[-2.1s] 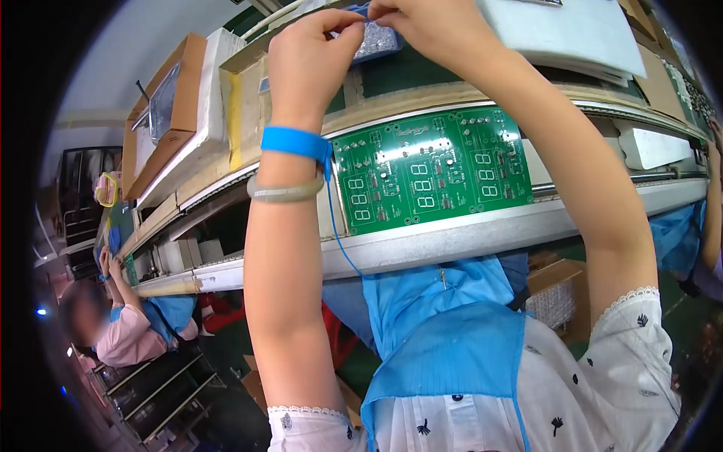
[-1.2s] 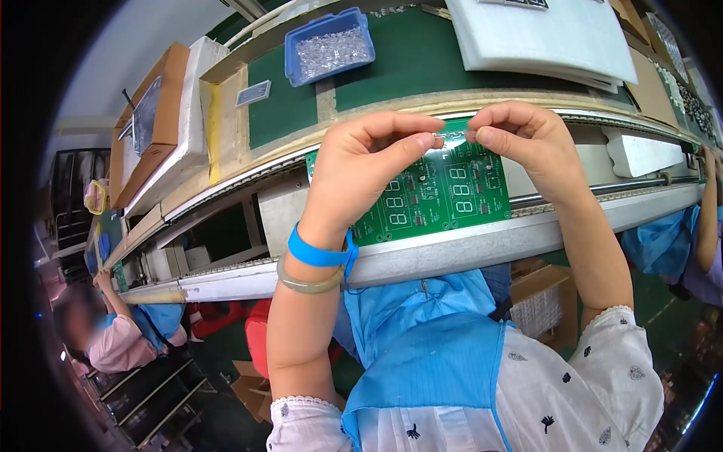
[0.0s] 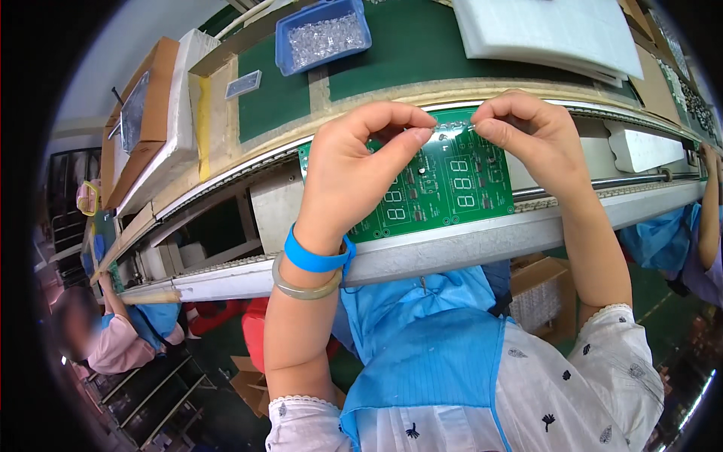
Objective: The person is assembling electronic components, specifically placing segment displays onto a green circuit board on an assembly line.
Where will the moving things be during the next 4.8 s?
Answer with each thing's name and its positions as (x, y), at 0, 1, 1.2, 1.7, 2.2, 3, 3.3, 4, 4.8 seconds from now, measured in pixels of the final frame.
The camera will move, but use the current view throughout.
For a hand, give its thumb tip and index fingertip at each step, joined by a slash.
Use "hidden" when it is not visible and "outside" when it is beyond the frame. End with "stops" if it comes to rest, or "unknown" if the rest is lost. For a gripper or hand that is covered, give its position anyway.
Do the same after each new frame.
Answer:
small clear LED: (436, 128) (436, 138) (443, 143) (444, 147) (446, 146) hidden hidden hidden hidden
small clear LED: (471, 127) (457, 143) (467, 126) (475, 122) (473, 121) hidden hidden hidden hidden
small clear LED: hidden hidden hidden hidden hidden hidden hidden (440, 90) (484, 128)
left hand: (421, 136)/(423, 124) (423, 141)/(431, 131) (428, 147)/(435, 138) (433, 147)/(439, 145) (434, 149)/(440, 147) (356, 82)/(348, 83) (331, 74)/(323, 78) (347, 77)/(341, 83) (352, 81)/(348, 86)
right hand: (479, 127)/(472, 120) (467, 146)/(471, 138) (475, 134)/(478, 122) (483, 128)/(488, 118) (485, 129)/(487, 118) (343, 20)/(346, 20) (335, 24)/(340, 25) (453, 96)/(440, 84) (491, 134)/(485, 123)

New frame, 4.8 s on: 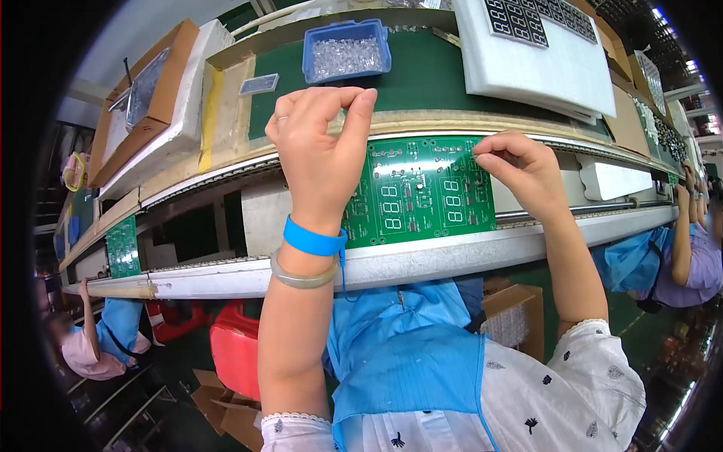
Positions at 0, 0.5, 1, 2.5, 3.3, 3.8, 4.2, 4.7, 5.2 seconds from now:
three-digit segment display: hidden hidden hidden (521, 10) (505, 247) (478, 204) (462, 201) stops
three-digit segment display: hidden hidden hidden hidden (461, 269) (448, 289) (454, 288) stops
small clear LED: (473, 155) (464, 164) (463, 167) hidden hidden hidden hidden hidden hidden
left hand: (372, 99)/(367, 102) (373, 98)/(366, 101) (376, 100)/(369, 106) (519, 115)/(521, 74) (476, 269)/(495, 260) (458, 292)/(446, 273) (467, 293)/(445, 273) stops
right hand: (479, 160)/(475, 151) (471, 165)/(473, 160) (470, 167)/(473, 162) (542, 33)/(541, 14) (513, 274)/(512, 229) (485, 232)/(481, 183) (471, 227)/(462, 185) stops

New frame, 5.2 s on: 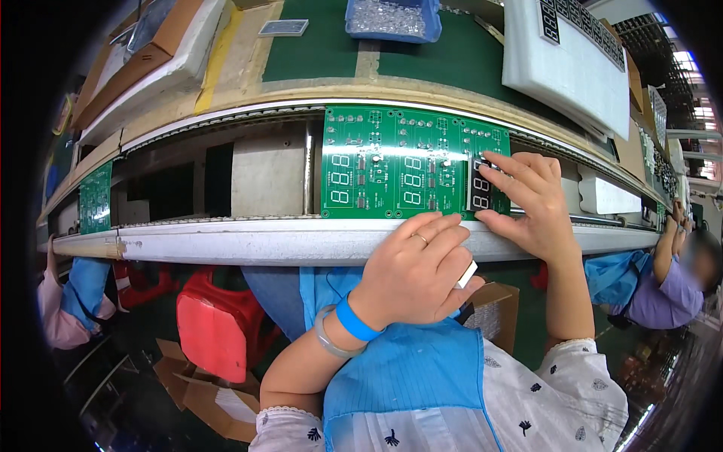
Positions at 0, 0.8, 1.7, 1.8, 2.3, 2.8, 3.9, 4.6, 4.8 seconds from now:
three-digit segment display: (465, 275) hidden (449, 248) (450, 256) (444, 204) (417, 181) stops
right hand: (485, 214)/(486, 169) (484, 214)/(485, 170) (485, 257)/(498, 203) (473, 307)/(482, 253) (451, 243)/(455, 187) (435, 217)/(430, 171) (430, 213)/(431, 175) (433, 247)/(448, 221) (427, 253)/(443, 220)

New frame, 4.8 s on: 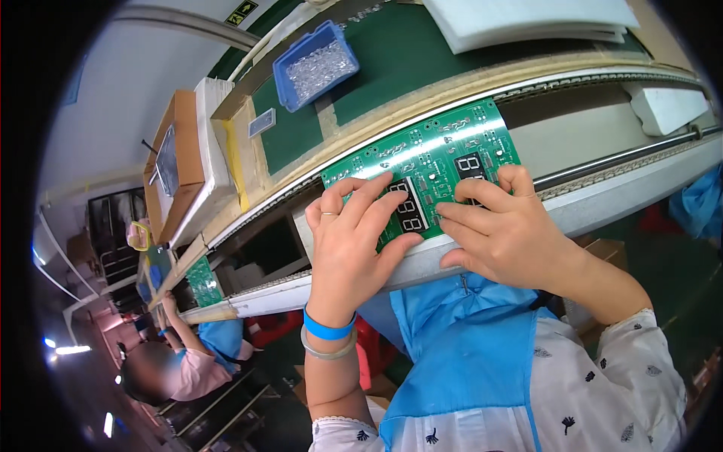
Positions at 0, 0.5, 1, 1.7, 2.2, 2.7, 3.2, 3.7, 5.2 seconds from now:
three-digit segment display: (408, 206) (407, 207) (408, 204) (429, 197) stops
three-digit segment display: hidden hidden hidden outside outside (423, 273) (399, 202) (404, 195) (368, 219)
left hand: (410, 241)/(401, 195) (401, 239)/(405, 197) (405, 237)/(405, 201) (438, 229)/(431, 197) (439, 245)/(425, 205) (405, 281)/(431, 253) (401, 270)/(386, 258) (410, 270)/(388, 261) (375, 247)/(368, 212)
right hand: (453, 262)/(456, 227) (447, 262)/(457, 235) (455, 258)/(458, 230) outside outside (443, 305)/(412, 282) (421, 227)/(382, 206) (417, 225)/(384, 201) (424, 273)/(424, 235)

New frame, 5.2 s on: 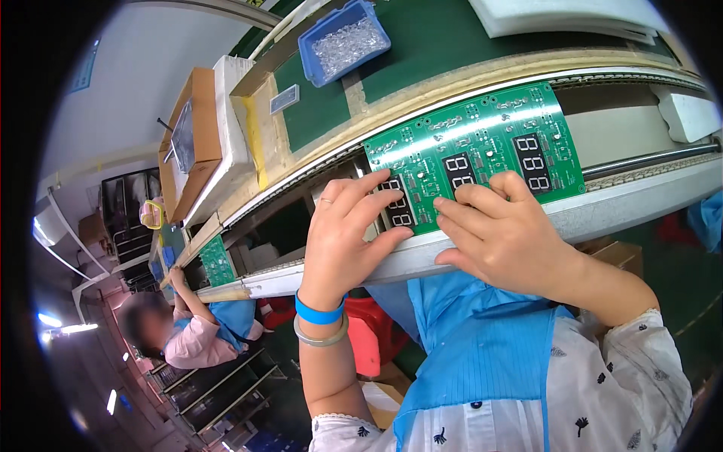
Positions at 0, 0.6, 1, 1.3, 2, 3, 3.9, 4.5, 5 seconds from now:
green circuit board: (474, 158) (535, 147) (654, 129) (697, 122) hidden hidden hidden hidden hidden
green circuit board: (217, 261) (217, 261) (217, 261) (217, 261) (217, 261) (227, 253) (306, 221) (438, 170) (439, 172)
three-digit segment display: (395, 202) (458, 185) (458, 185) (458, 185) hidden hidden hidden hidden hidden
left hand: (401, 232)/(396, 195) (364, 233)/(360, 216) (356, 231)/(356, 217) (355, 229)/(355, 216) (366, 223)/(352, 210) (257, 247)/(255, 260) (393, 256)/(356, 231) (550, 267)/(541, 209) (339, 55)/(343, 48)
right hand: (450, 262)/(453, 222) (498, 244)/(513, 217) (619, 179)/(639, 173) (683, 145)/(690, 152) unknown

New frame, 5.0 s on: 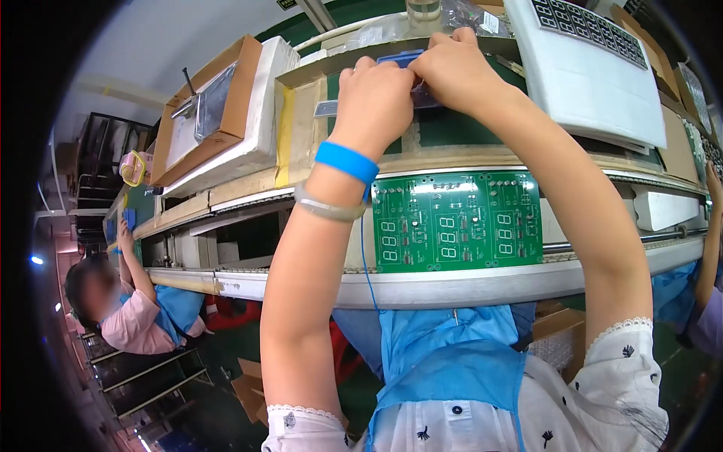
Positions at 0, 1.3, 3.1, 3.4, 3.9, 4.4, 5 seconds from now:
small clear LED: hidden (370, 174) (382, 205) (383, 206) (388, 206) (396, 208) hidden
small clear LED: hidden (405, 173) (394, 206) (394, 206) (398, 204) hidden hidden
left hand: (403, 89)/(406, 85) (355, 176)/(364, 159) (376, 206)/(377, 196) (376, 208)/(377, 202) (379, 208)/(380, 203) (389, 210)/(389, 205) (379, 199)/(377, 191)
right hand: (430, 81)/(424, 78) (411, 175)/(403, 165) (407, 202)/(383, 180) (407, 204)/(380, 175) (409, 204)/(386, 175) (440, 81)/(439, 80) (423, 76)/(415, 75)

